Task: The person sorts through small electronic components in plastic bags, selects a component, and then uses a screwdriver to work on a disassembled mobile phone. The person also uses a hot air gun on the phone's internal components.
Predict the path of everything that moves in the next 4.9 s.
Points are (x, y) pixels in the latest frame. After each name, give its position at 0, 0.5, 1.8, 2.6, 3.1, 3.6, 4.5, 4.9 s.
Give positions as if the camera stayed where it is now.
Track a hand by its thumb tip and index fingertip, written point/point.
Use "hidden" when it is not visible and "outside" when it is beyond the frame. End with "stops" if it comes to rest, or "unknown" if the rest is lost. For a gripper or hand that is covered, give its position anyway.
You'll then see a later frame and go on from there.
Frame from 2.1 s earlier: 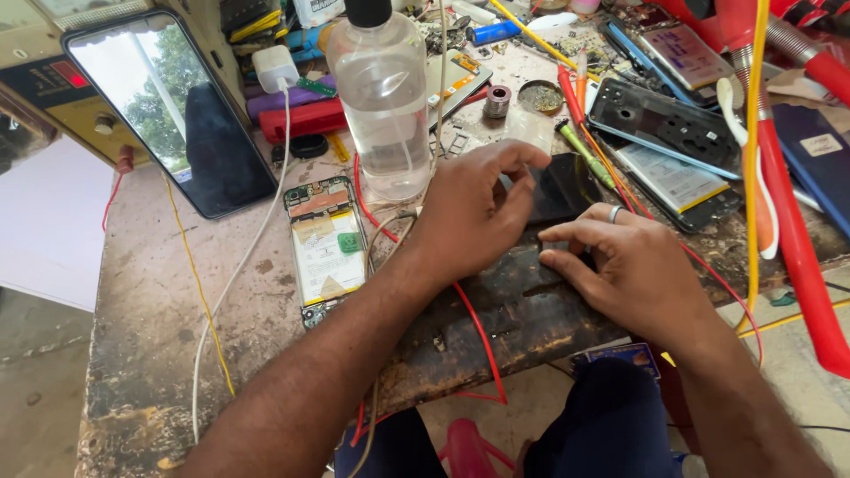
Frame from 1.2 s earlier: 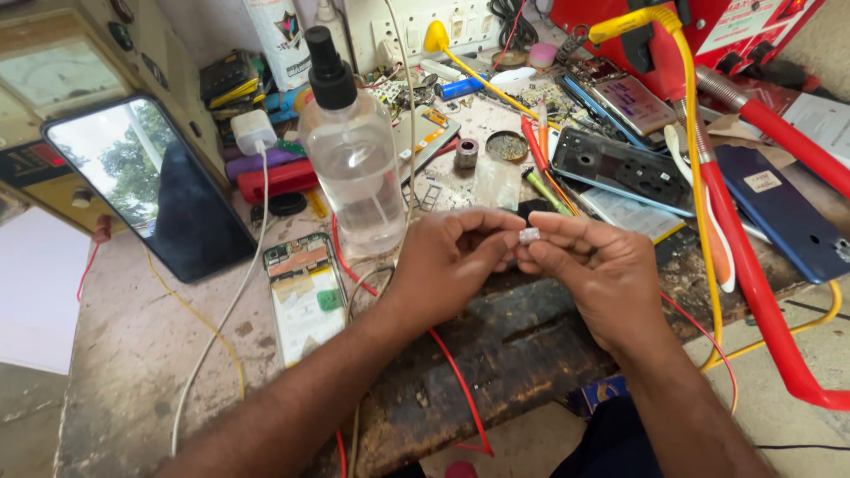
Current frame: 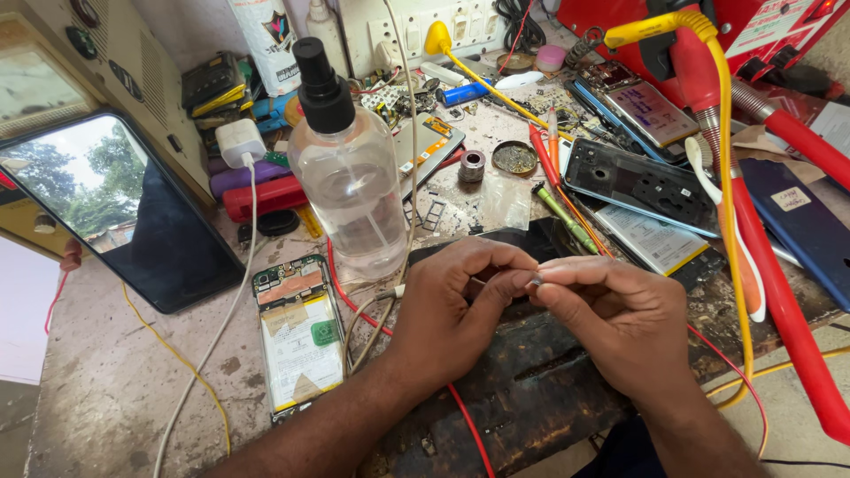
black disassembled phone: (505, 240) (505, 240) (505, 240) (505, 240) (505, 240) (505, 240) (505, 240) (500, 272)
left hand: (522, 277)/(525, 268) (526, 283)/(534, 275) (515, 292)/(515, 287) (493, 263)/(491, 263) (478, 250)/(477, 243) (503, 275)/(504, 265) (481, 279)/(482, 254) (507, 310)/(471, 238)
right hand: (548, 294)/(547, 272) (545, 291)/(550, 274) (541, 290)/(533, 266) (543, 243)/(546, 214) (530, 263)/(520, 237) (545, 263)/(526, 251) (612, 177)/(614, 163) (541, 276)/(541, 258)

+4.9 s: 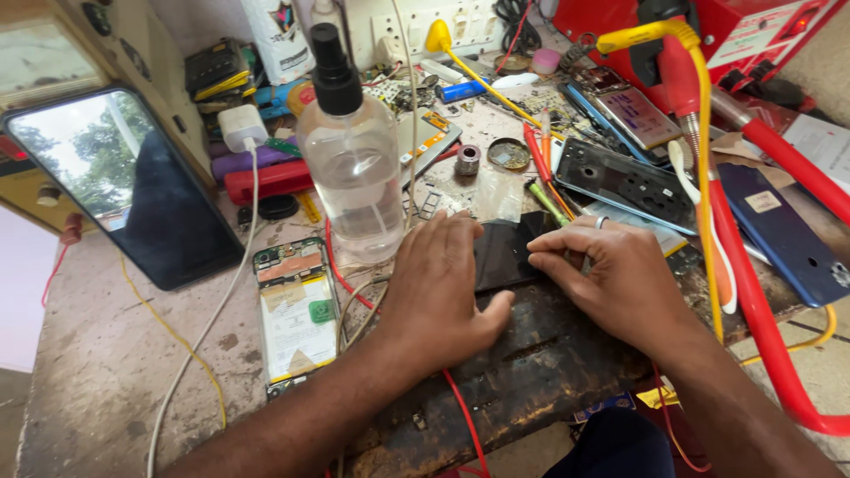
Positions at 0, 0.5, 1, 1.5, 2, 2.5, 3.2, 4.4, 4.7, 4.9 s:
black disassembled phone: (499, 255) (494, 254) (500, 255) (506, 253) (514, 256) (518, 251) (496, 249) (493, 251) (498, 255) (496, 259)
left hand: (504, 293)/(473, 223) (507, 299)/(470, 219) (512, 292)/(478, 235) (511, 308)/(474, 250) (491, 306)/(484, 259) (486, 268)/(481, 254) (482, 280)/(483, 222) (471, 268)/(466, 242) (501, 271)/(492, 241) (499, 273)/(492, 249)
right hand: (537, 262)/(538, 246) (521, 256)/(526, 250) (535, 246)/(538, 238) (546, 240)/(548, 234) (545, 257)/(551, 250) (548, 249)/(551, 240) (555, 211)/(545, 211) (555, 223)/(551, 221) (549, 236)/(548, 227) (540, 246)/(540, 233)

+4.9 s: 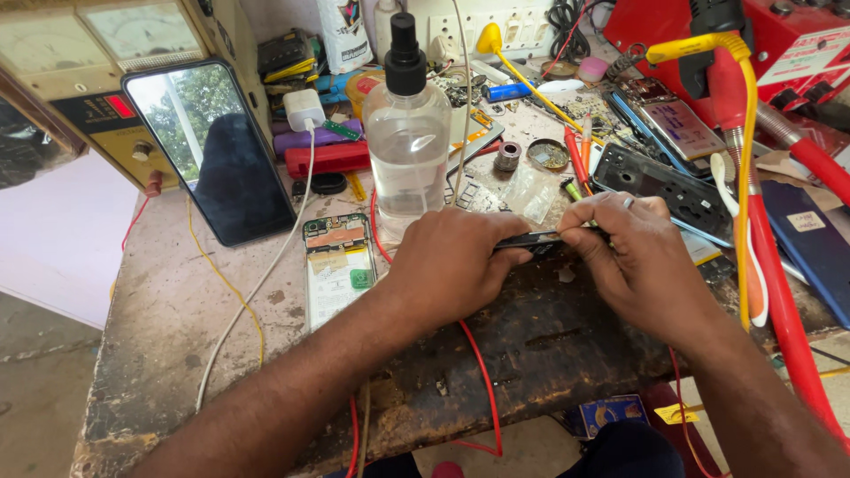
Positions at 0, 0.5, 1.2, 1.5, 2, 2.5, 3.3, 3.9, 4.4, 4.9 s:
black disassembled phone: (526, 243) (528, 241) (532, 242) (534, 241) (543, 238) (546, 239) (575, 273) (567, 255) (559, 255) (559, 256)
black phone back housing with blue rim: (663, 191) (663, 191) (663, 191) (663, 191) (663, 191) (663, 191) (671, 158) (624, 190) (634, 203) (634, 203)
white and orange toothbrush: (746, 244) (746, 244) (746, 244) (746, 244) (746, 244) (743, 245) (756, 299) stops
left hand: (527, 256)/(523, 234) (523, 255)/(524, 235) (519, 256)/(520, 237) (520, 256)/(523, 236) (517, 248)/(512, 233) (516, 249)/(512, 230) (543, 283)/(541, 265) (536, 266)/(532, 246) (531, 265)/(528, 245) (530, 266)/(524, 252)
right hand: (570, 235)/(571, 223) (560, 236)/(563, 226) (565, 234)/(559, 228) (567, 229)/(558, 224) (708, 189)/(708, 175) (721, 191)/(721, 178) (698, 201)/(725, 175) (634, 234)/(638, 219) (666, 190)/(668, 176) (698, 151)/(716, 77)

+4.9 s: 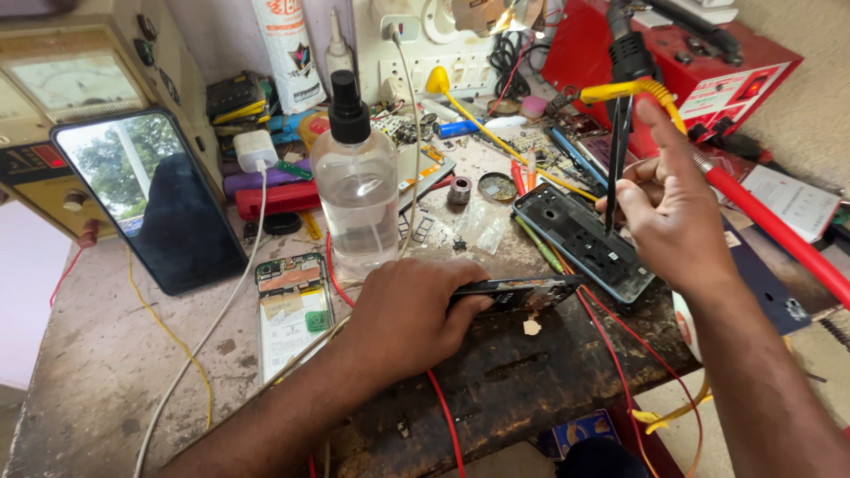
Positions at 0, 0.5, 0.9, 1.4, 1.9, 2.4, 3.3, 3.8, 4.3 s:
black metal tweezers: (616, 159) (658, 220) (643, 306) (665, 313) (647, 300) (655, 251) (609, 261) (604, 269) (600, 264)
right hand: (627, 189)/(634, 126) (649, 197)/(644, 191) (616, 305)/(608, 301) (601, 341)/(602, 321) (614, 304)/(623, 291) (650, 257)/(651, 251) (561, 285)/(581, 258) (555, 288)/(573, 266) (554, 287)/(570, 264)

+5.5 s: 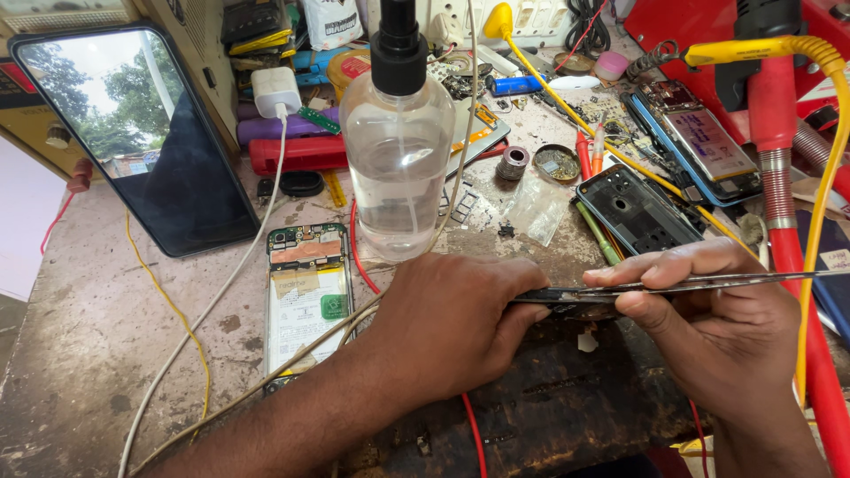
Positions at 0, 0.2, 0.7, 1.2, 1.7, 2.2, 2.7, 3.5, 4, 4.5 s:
black disassembled phone: hidden hidden (568, 304) (567, 304) (567, 303) (569, 300) (581, 304) (584, 304) (592, 299) (582, 299)
black metal tweezers: (697, 283) (697, 284) (696, 284) (695, 283) (700, 281) (719, 276) (740, 272) (743, 262) (765, 260) (759, 260)
right hand: (628, 301)/(658, 277) (628, 299)/(658, 278) (628, 300)/(658, 276) (626, 299)/(656, 278) (625, 298)/(654, 276) (623, 294)/(651, 274) (624, 294)/(654, 272) (624, 290)/(650, 270) (619, 291)/(649, 274) (616, 286)/(645, 269)

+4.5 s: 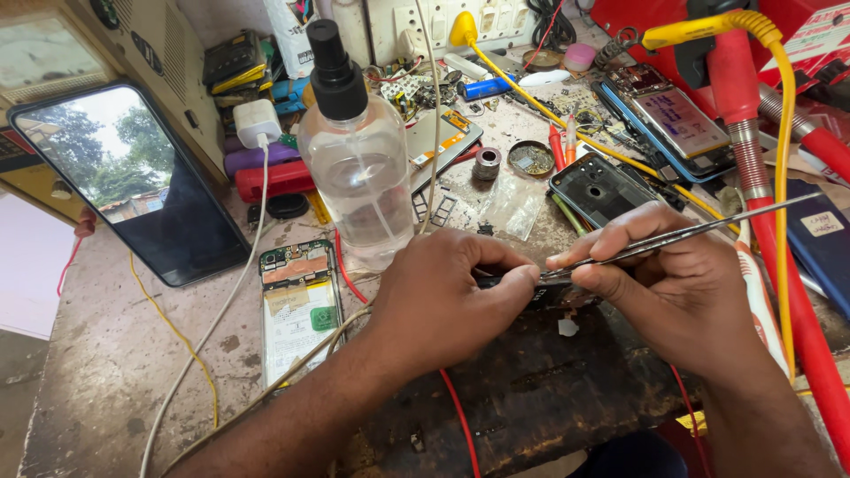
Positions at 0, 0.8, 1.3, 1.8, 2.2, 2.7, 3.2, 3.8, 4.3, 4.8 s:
black metal tweezers: (675, 236) (685, 237) (688, 235) (704, 158) (630, 200) (625, 221) stops
yellow soldering iron: (685, 31) (685, 31) (685, 31) (685, 31) (685, 31) (686, 28) (697, 17) (714, 45) (700, 60) (833, 203)
right hand: (584, 274)/(607, 255) (583, 276)/(606, 261) (597, 271)/(618, 252) (651, 224)/(687, 178) (622, 226)/(655, 187) (668, 62)/(682, 78) (670, 50)/outside (696, 39)/(674, 84) (690, 48)/(680, 79) outside

